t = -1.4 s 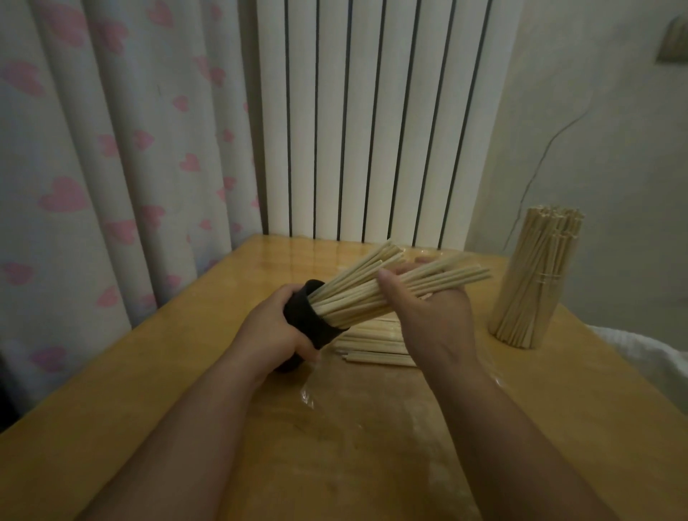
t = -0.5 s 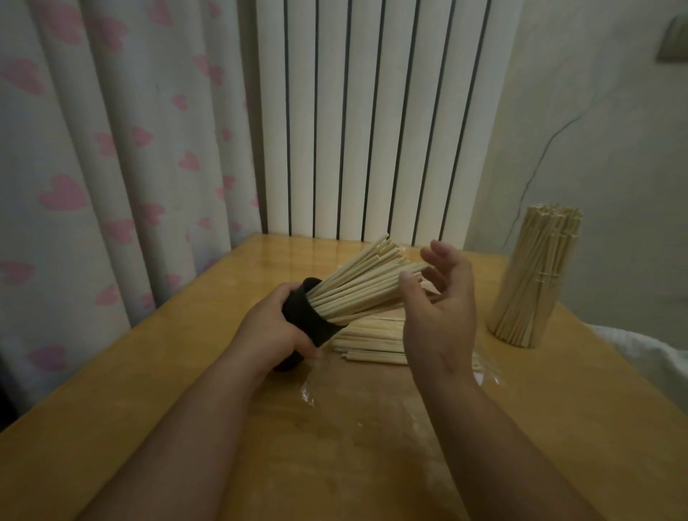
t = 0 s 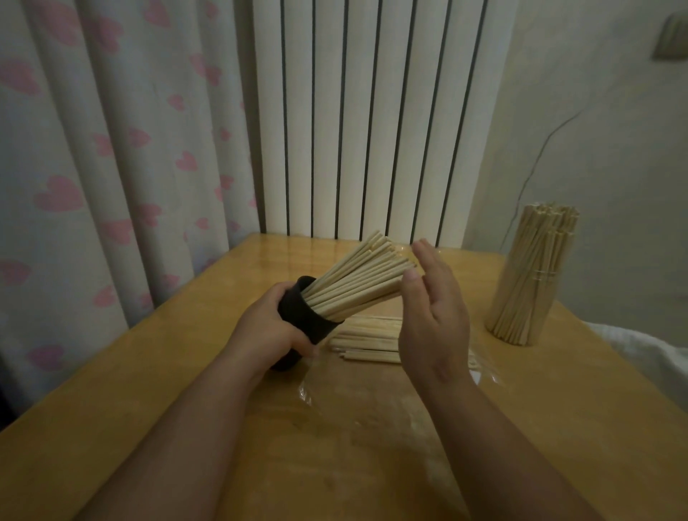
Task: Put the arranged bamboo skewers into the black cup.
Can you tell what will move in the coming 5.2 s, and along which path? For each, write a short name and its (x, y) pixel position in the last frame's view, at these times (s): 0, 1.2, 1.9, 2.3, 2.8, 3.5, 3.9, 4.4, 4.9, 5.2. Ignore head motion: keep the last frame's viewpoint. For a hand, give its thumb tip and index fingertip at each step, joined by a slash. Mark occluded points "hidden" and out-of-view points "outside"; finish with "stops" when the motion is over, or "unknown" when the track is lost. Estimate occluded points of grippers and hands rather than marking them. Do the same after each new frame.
right hand: (410, 268)/(416, 235) (381, 365)/(374, 342) (379, 349)/(365, 345) (395, 349)/(378, 348) (384, 348)/(371, 343) (386, 350)/(371, 339) (387, 348)/(372, 345) (389, 363)/(378, 358) (382, 360)/(378, 358) (373, 359)/(373, 351)

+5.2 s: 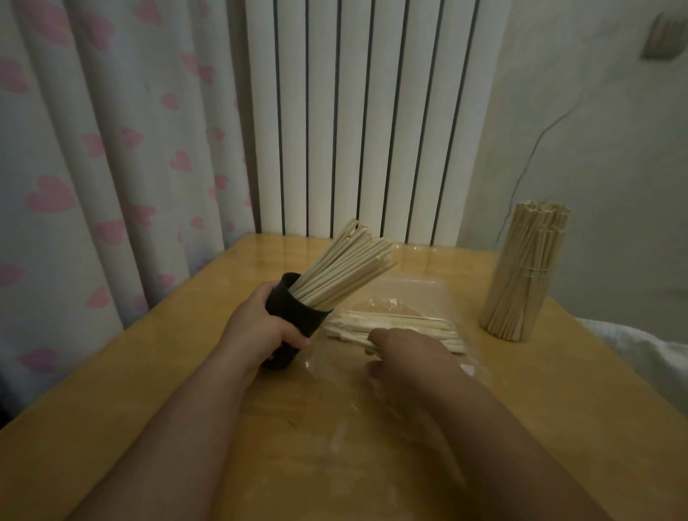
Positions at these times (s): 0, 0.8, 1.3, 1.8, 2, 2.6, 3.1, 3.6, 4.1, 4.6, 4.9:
large bundle of bamboo skewers: (339, 271) (337, 269) (339, 271) (343, 270) (346, 276) (352, 284) (350, 284) (337, 269) stops
small bunch of bamboo skewers: (394, 350) (410, 313) (431, 292) (418, 275) (403, 279) (360, 294) hidden hidden hidden hidden hidden
left hand: (309, 347)/(294, 287) (307, 346)/(298, 290) (310, 349)/(300, 291) (308, 351)/(301, 287) (313, 354)/(305, 287) (315, 354)/(308, 288) (315, 355)/(310, 288) (311, 347)/(298, 287) stops
right hand: (368, 357)/(368, 349) (371, 298)/(389, 318) (407, 261)/(409, 260) (409, 242)/(395, 261) (396, 250)/(390, 271) (404, 257)/(390, 248) (397, 258)/(400, 234) (414, 276)/(401, 284) (373, 342)/(369, 357) (382, 339)/(379, 340) (378, 336)/(376, 339)

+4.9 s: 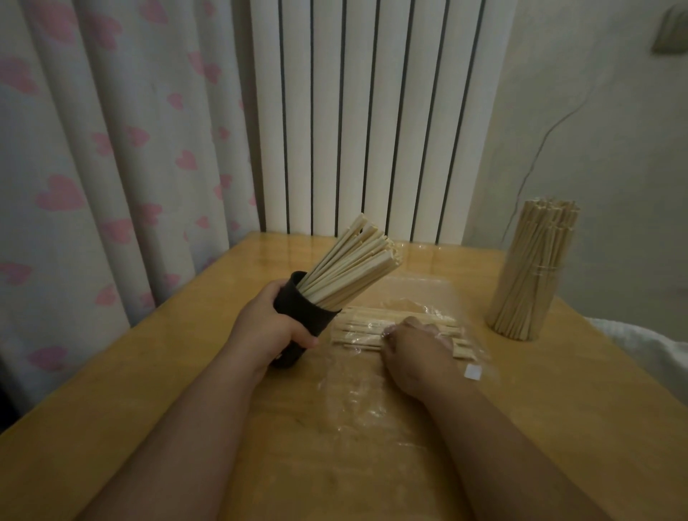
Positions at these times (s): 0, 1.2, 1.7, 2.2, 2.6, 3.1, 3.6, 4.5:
large bundle of bamboo skewers: (346, 267) (345, 267) (340, 264) (339, 265) (344, 270) (347, 271) (349, 271) (358, 282)
small bunch of bamboo skewers: (403, 343) (402, 346) (401, 342) (418, 316) (426, 289) (463, 273) (427, 269) (372, 286)
right hand: (385, 335)/(382, 337) (392, 351)/(379, 344) (389, 346)/(382, 340) (363, 308)/(390, 319) (414, 258)/(417, 264) (449, 226)/(435, 225) (404, 239)/(391, 258) (411, 242)/(430, 236)

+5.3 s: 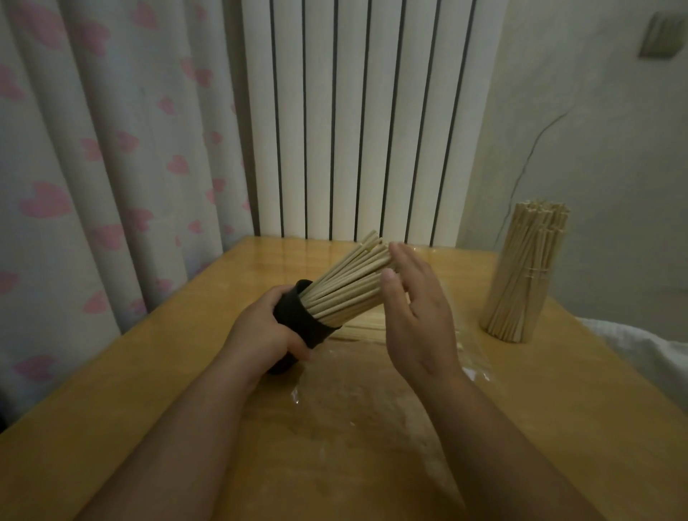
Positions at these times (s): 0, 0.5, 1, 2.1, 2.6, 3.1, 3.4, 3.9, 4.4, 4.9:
large bundle of bamboo skewers: (348, 283) (334, 269) (333, 267) (335, 269) (335, 270) (335, 269) (333, 268) (333, 267) (338, 273) (341, 276)
small bunch of bamboo skewers: hidden (391, 339) (391, 339) (396, 347) (395, 355) (397, 348) (394, 355) (409, 319) (430, 307) (403, 282)
right hand: (391, 269)/(393, 237) (398, 297)/(391, 311) (375, 366)/(364, 341) (376, 344)/(374, 345) (388, 357)/(376, 353) (382, 348)/(374, 341) (361, 346)/(371, 360) (365, 313)/(387, 328) (420, 253)/(416, 277) (388, 248)/(370, 273)

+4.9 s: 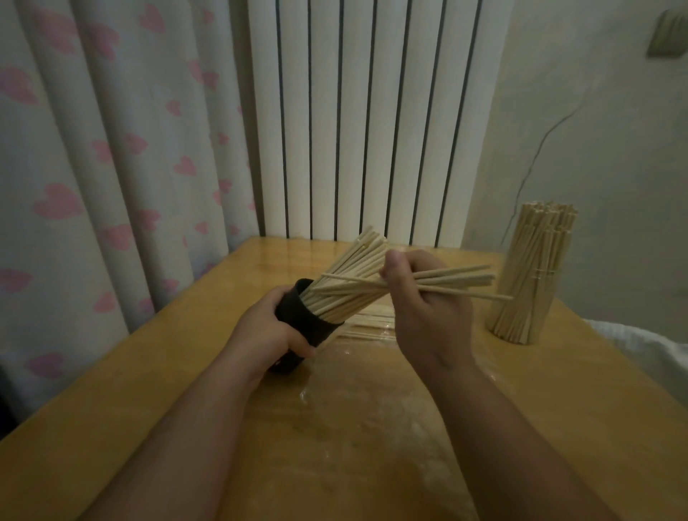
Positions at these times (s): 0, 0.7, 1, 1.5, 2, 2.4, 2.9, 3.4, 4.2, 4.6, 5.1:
large bundle of bamboo skewers: (347, 276) (356, 287) (358, 287) (353, 281) (344, 271) stops
small bunch of bamboo skewers: (411, 283) (372, 291) hidden hidden hidden hidden hidden hidden hidden hidden hidden
small bunch of bamboo skewers: hidden hidden hidden hidden (391, 328) (391, 328) (391, 328) (395, 328) (394, 362) (396, 369) (401, 360)
right hand: (395, 248)/(377, 273) (396, 252)/(388, 255) (417, 246)/(421, 228) (422, 260)/(403, 252) (399, 299)/(390, 315) (382, 358)/(369, 328) (386, 338)/(388, 323) (379, 333)/(380, 325) (372, 362)/(384, 353) (380, 368)/(379, 358) (371, 360)/(379, 359)

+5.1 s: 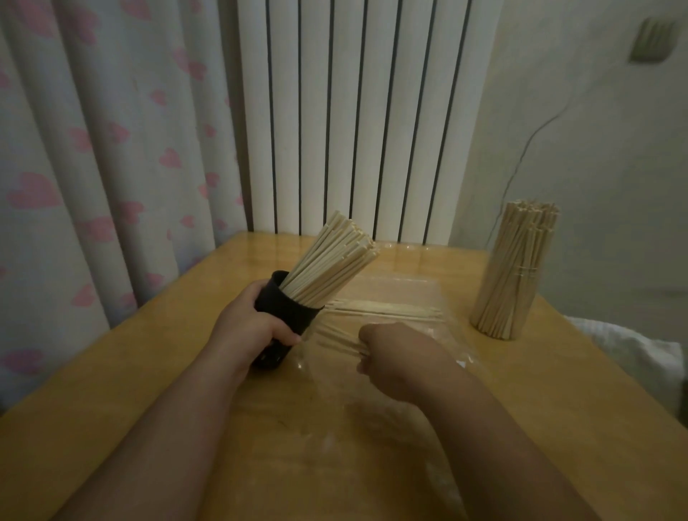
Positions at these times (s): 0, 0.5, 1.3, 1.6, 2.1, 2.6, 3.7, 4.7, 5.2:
large bundle of bamboo skewers: (327, 263) (328, 264) (332, 273) (341, 279) (348, 285) (345, 286) (323, 261) stops
small bunch of bamboo skewers: (383, 353) (401, 308) (426, 265) (389, 272) (358, 286) hidden hidden hidden hidden
left hand: (298, 344)/(286, 285) (299, 343)/(286, 282) (300, 349)/(292, 285) (305, 351)/(299, 286) (307, 352)/(304, 286) (307, 353)/(303, 285) (296, 341)/(283, 286) stops
right hand: (357, 355)/(365, 354) (356, 280)/(370, 306) (415, 229)/(388, 237) (374, 250)/(366, 266) (384, 240)/(382, 247) (396, 252)/(378, 236) (371, 322)/(371, 340) (354, 330)/(363, 305) (367, 322)/(376, 309)

